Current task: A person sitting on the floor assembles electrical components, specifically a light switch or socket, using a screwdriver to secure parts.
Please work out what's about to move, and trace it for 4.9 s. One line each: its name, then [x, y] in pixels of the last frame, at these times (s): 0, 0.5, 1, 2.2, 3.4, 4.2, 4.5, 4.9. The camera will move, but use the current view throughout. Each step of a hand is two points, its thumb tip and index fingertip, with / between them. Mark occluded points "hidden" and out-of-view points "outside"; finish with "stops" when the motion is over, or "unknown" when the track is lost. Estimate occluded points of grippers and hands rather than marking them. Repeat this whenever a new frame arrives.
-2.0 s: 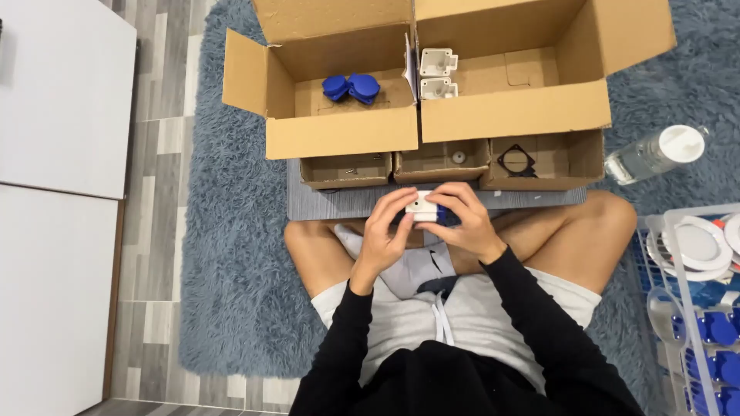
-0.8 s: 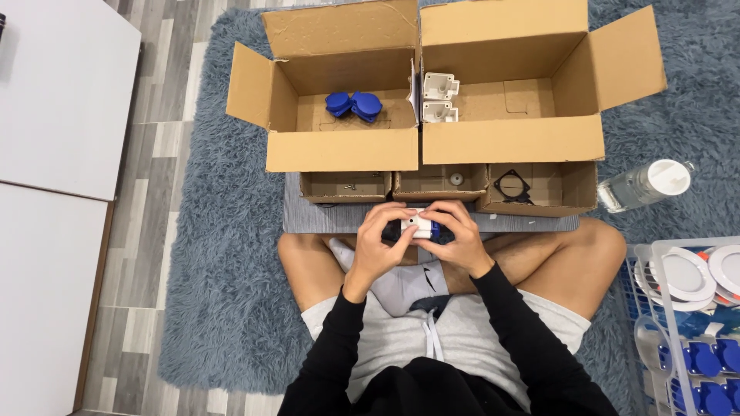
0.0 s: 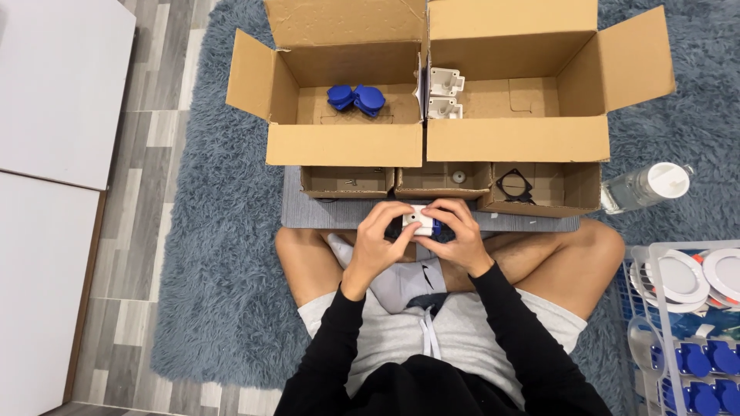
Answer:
orange-handled screwdriver: hidden hidden hidden hidden [475, 275] [524, 249] stops
small round white grommet: [414, 216] [414, 218] [430, 187] hidden hidden [446, 188] stops
left hand: [416, 223]/[413, 212] [413, 224]/[421, 207] [433, 196]/[436, 190] [451, 236]/[449, 235] [427, 280]/[432, 276] [435, 236]/[432, 218] stops
right hand: [416, 233]/[424, 211] [415, 234]/[423, 211] [414, 233]/[425, 212] [476, 268]/[486, 251] [487, 281]/[480, 265] [559, 261]/[559, 249] [561, 260]/[561, 249] [564, 254]/[560, 242]

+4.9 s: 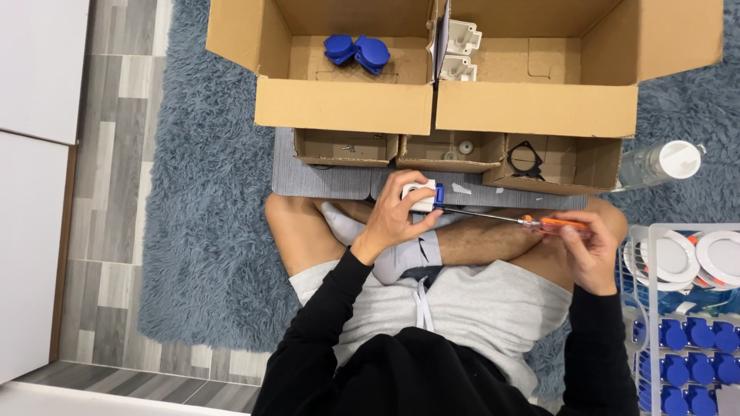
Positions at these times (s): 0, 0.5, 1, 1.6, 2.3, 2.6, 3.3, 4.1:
right hand: [564, 229]/[562, 216] [550, 238]/[560, 226] [553, 231]/[560, 219] [555, 225]/[559, 211] [551, 234]/[560, 217] [560, 220]/[552, 213] [555, 227]/[560, 215] [557, 232]/[566, 214]

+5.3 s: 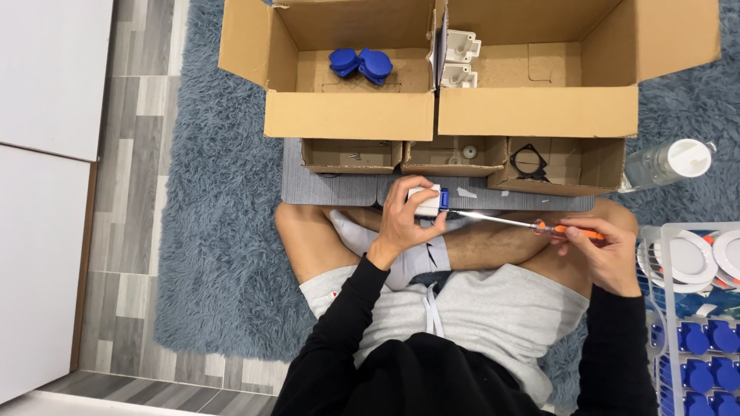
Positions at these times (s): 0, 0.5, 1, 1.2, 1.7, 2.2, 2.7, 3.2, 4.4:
left hand: [443, 211]/[435, 191] [445, 207]/[450, 202] [417, 194]/[409, 186] [442, 217]/[432, 177] [427, 216]/[443, 195] [447, 219]/[445, 206] stops
right hand: [570, 232]/[565, 223] [586, 235]/[579, 225] [579, 242]/[577, 223] [566, 247]/[569, 225] [582, 231]/[575, 223] [577, 233]/[571, 225] [575, 235]/[565, 227] [563, 233]/[557, 223] [562, 233]/[557, 221]

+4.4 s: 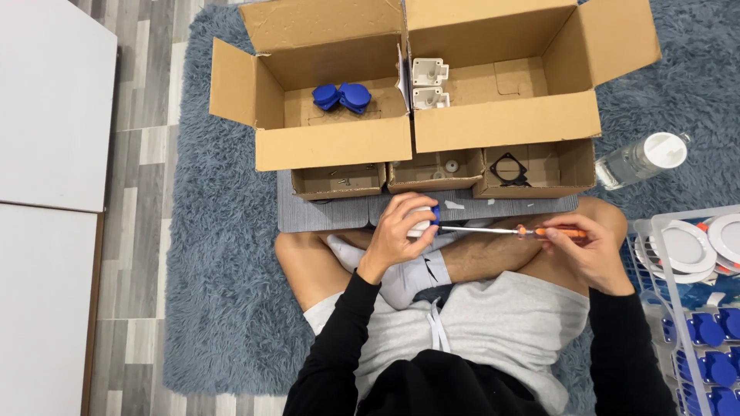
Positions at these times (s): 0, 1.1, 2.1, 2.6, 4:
right hand: [551, 235]/[546, 224] [554, 223]/[542, 221] [553, 245]/[556, 230] [560, 237]/[553, 222] [558, 249]/[554, 238]

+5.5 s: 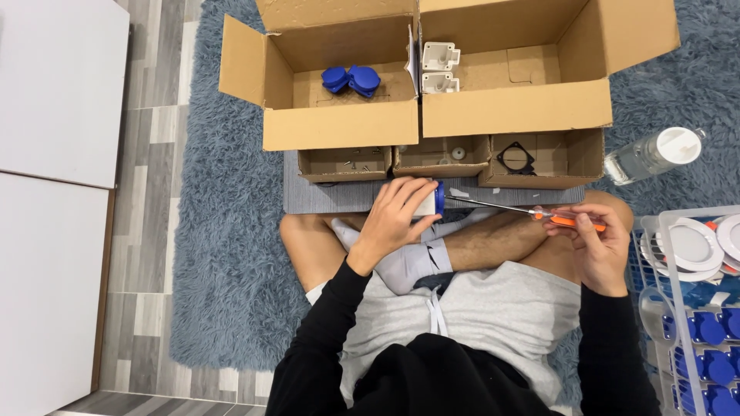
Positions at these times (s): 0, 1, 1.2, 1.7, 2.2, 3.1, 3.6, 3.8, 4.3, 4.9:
orange-handled screwdriver: [533, 213] [526, 217] [529, 219] [531, 221] [530, 221] [522, 223] [524, 223] stops
left hand: [438, 215]/[435, 181] [435, 215]/[435, 204] [436, 216]/[437, 207] stops
right hand: [584, 218]/[579, 210] [574, 220]/[571, 213] [577, 219]/[573, 212] [577, 219]/[575, 214] [577, 217]/[575, 217] [554, 240]/[557, 221] [559, 231]/[563, 206] [559, 234]/[559, 208] [560, 236]/[568, 211] [557, 230]/[564, 210]

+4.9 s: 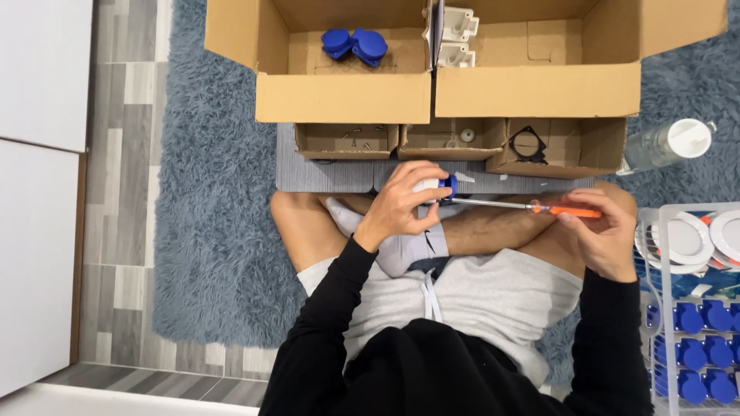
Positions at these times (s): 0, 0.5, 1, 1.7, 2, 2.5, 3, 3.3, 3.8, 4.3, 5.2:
orange-handled screwdriver: [531, 207] [527, 211] [530, 215] [544, 218] [548, 214] [540, 210] [543, 204] [537, 212] [537, 213] [536, 213] [529, 216]
left hand: [433, 205]/[449, 193] [435, 205]/[447, 194] [440, 203]/[448, 194] [453, 195]/[459, 190] [382, 149]/[381, 151] [450, 210]/[441, 164] [441, 203]/[446, 173] [438, 205]/[446, 195] [447, 201]/[449, 189] stops
right hand: [561, 220]/[571, 200] [558, 218]/[560, 198] [562, 220]/[555, 210] [580, 234]/[578, 222] [586, 230]/[582, 219] [574, 240]/[577, 220] [594, 217]/[594, 206] [588, 220]/[587, 211] [586, 221]/[587, 212] [583, 212]/[572, 210] [563, 227]/[569, 210]

